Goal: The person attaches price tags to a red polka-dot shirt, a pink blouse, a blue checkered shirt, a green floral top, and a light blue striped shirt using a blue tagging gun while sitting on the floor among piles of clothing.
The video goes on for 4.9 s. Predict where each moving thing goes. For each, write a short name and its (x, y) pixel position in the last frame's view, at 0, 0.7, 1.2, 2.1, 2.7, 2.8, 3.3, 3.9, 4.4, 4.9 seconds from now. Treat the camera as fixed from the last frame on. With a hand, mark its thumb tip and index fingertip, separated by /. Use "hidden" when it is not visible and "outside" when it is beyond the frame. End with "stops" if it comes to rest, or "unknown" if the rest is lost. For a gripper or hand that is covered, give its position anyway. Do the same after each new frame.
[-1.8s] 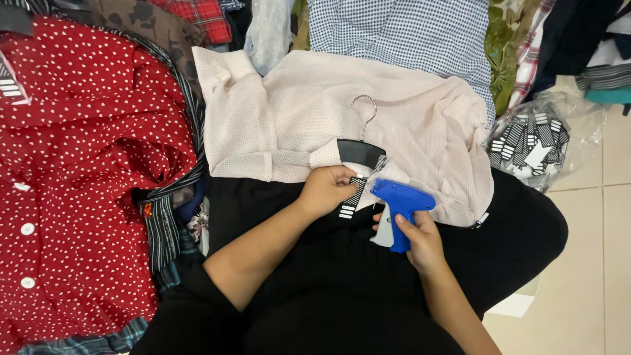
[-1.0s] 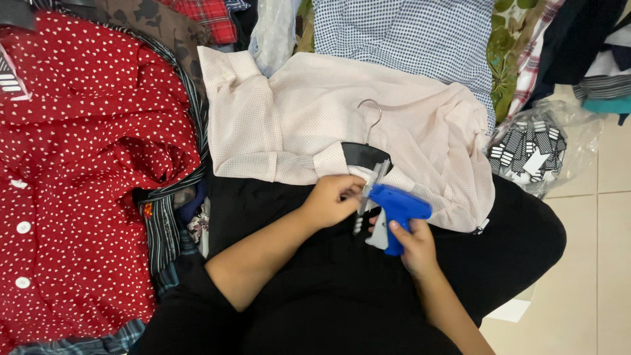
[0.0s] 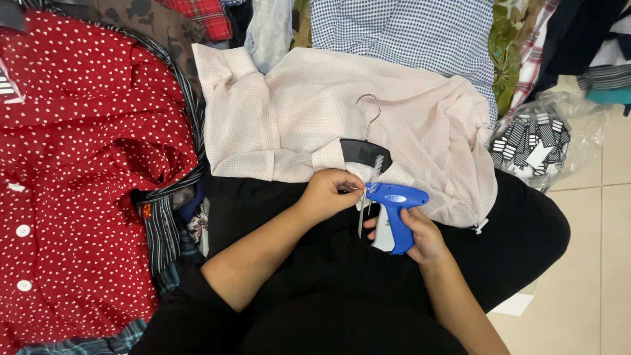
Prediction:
blue tagging gun: (395, 205) (398, 206) (464, 212) (541, 145) stops
pale pink blouse on a hanger: (351, 126) (353, 124) (367, 126) (355, 131) (368, 129) (368, 129) (449, 89) (489, 14) outside (47, 227)
black-and-white striped price tag: (361, 217) (363, 216) (360, 211) (335, 208) (356, 198) (362, 195) (417, 107) outside (22, 130) (26, 108)
left hand: (361, 198)/(364, 189) (360, 197)/(362, 189) (356, 195)/(358, 186) (354, 192)/(350, 187) (349, 193)/(357, 185) (351, 192)/(361, 183) (315, 116)/(270, 73) (318, 79)/(315, 59) outside (149, 216)/(112, 186)
right hand: (402, 215)/(384, 208) (408, 214)/(389, 206) (478, 218)/(460, 206) (569, 148)/(572, 151) (422, 212)/(427, 202) (433, 197)/(433, 185) (542, 175)/(561, 156) outside (184, 121)/(157, 75) (298, 110)/(306, 95)

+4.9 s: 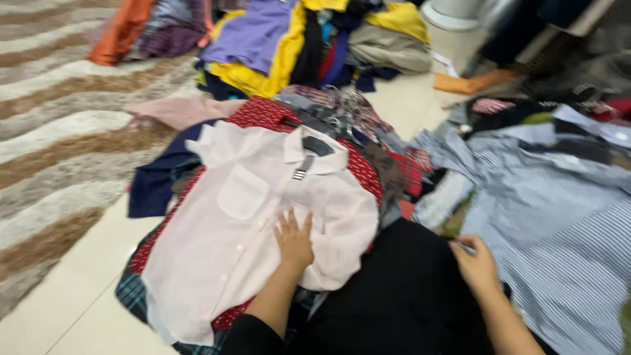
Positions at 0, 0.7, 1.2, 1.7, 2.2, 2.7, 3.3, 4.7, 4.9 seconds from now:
pale pink blouse on a hanger: (261, 217) (272, 195) (342, 178) stops
blue checkered shirt on a hanger: (552, 227) (552, 227) (552, 227) (549, 221) (549, 224) (540, 244) (532, 244) (621, 292) (610, 302)
left hand: (311, 250)/(311, 219) (313, 227)/(313, 213) (487, 254)/(483, 250) (482, 255)/(471, 237) (469, 239)/(463, 245) (507, 277)/(495, 272) (507, 161)/(508, 150) (512, 282)/(528, 276) (514, 294)/(515, 287)
right hand: (452, 249)/(460, 244) outside outside (587, 324)/(595, 321) (601, 320)/(591, 322) outside outside/(540, 353) outside outside

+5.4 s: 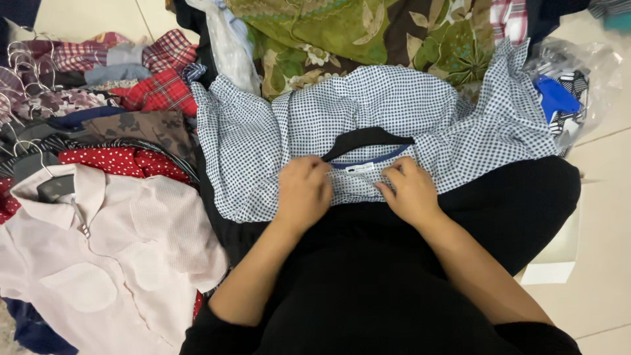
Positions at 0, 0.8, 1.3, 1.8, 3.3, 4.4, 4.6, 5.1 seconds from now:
blue checkered shirt on a hanger: (365, 138) (367, 136) (369, 136) (369, 144) (368, 122) (348, 136) (346, 136) (353, 137)
black-and-white striped price tag: hidden hidden hidden hidden (607, 84) (372, 192) stops
left hand: (326, 183)/(331, 174) (364, 180)/(362, 169) (368, 182)/(367, 179) (360, 183)/(358, 181) (354, 183)/(352, 182) (359, 194)/(369, 181) (357, 194)/(367, 182) (369, 185)/(371, 183)
right hand: (381, 190)/(385, 179) (380, 192)/(383, 183) (379, 192)/(377, 174) (388, 188)/(387, 166) (601, 95)/(609, 96) (377, 200)/(385, 186) (380, 197)/(387, 189) (380, 202)/(385, 193)

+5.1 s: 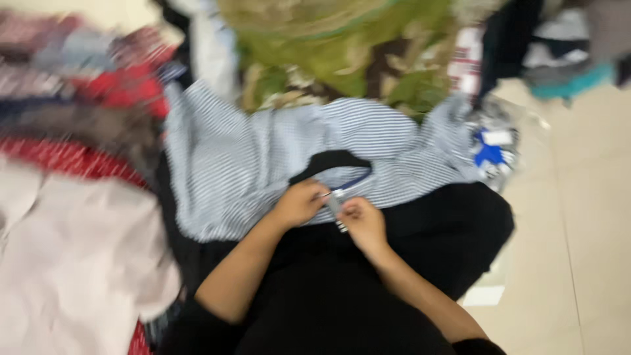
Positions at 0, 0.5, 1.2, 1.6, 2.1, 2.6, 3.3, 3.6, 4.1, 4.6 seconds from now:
blue tagging gun: (488, 151) (483, 153) (508, 145) (527, 152) (372, 206) (363, 211) (353, 214) (351, 214) (356, 212) (353, 208)
blue checkered shirt on a hanger: (315, 158) (324, 157) (329, 157) (317, 154) (304, 156) (297, 158) stops
left hand: (329, 204)/(331, 202) (320, 205)/(321, 205) (322, 207)/(323, 209) (323, 208)/(323, 205) (322, 201)/(326, 195) (323, 203)/(328, 197) (321, 207)/(325, 189) (323, 206)/(318, 193) (320, 212)/(319, 204) (322, 210)/(317, 204)
right hand: (338, 221)/(343, 213) (489, 153)/(493, 164) (483, 157)/(490, 168) (514, 157)/(526, 165) (369, 228)/(372, 204) (352, 230)/(362, 206) (342, 238)/(355, 228) (340, 235)/(350, 223) (332, 231)/(338, 222) (343, 221)/(334, 216)

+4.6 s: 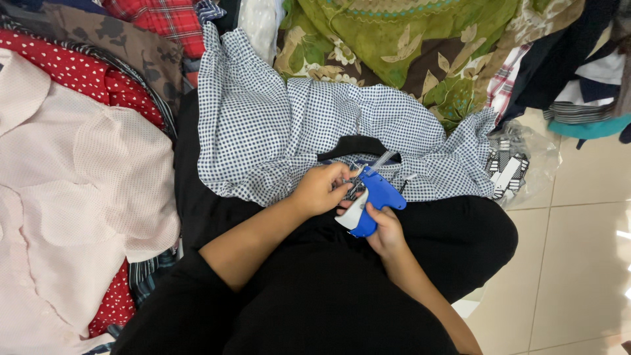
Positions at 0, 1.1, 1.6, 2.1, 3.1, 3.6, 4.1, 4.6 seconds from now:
blue tagging gun: (374, 198) (366, 200) (494, 216) (496, 173) stops
blue checkered shirt on a hanger: (335, 133) (337, 136) (369, 131) (409, 139) (384, 142) (525, 58) (625, 75) outside
black-and-white striped price tag: (353, 191) (347, 195) (351, 187) (359, 186) (383, 137) (498, 29) outside (113, 205)
left hand: (350, 192)/(347, 185) (348, 183)/(352, 175) (348, 177)/(349, 171) (351, 178)/(355, 165) (363, 179)/(374, 161) (317, 112)/(287, 74) (304, 104)/(307, 100) outside
right hand: (367, 208)/(356, 201) (366, 206)/(357, 201) (490, 224)/(495, 209) (515, 199)/(527, 196) (474, 146)/(493, 152) (608, 169)/(618, 181) outside (203, 188)/(196, 167)

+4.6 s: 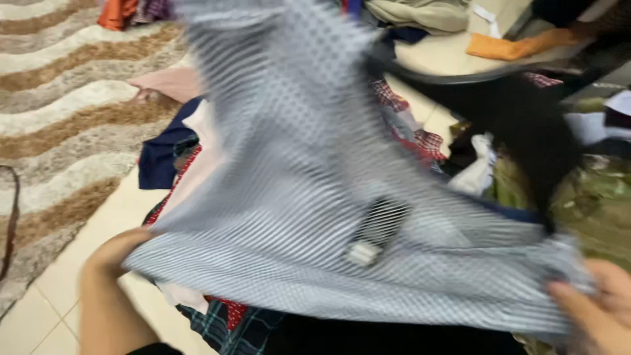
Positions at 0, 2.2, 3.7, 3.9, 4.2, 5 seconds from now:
blue checkered shirt on a hanger: (325, 207) (298, 130) (329, 151) stops
green floral top on a hanger: (582, 202) (582, 202) outside outside outside (583, 329)
black-and-white striped price tag: (377, 232) (363, 89) stops
left hand: (160, 240)/(166, 242) (392, 113)/(369, 102) (583, 156)/(590, 153) outside (527, 269)/(541, 262) (463, 329)/(452, 324)
right hand: (504, 262)/(496, 249) (415, 316)/(411, 310) unknown

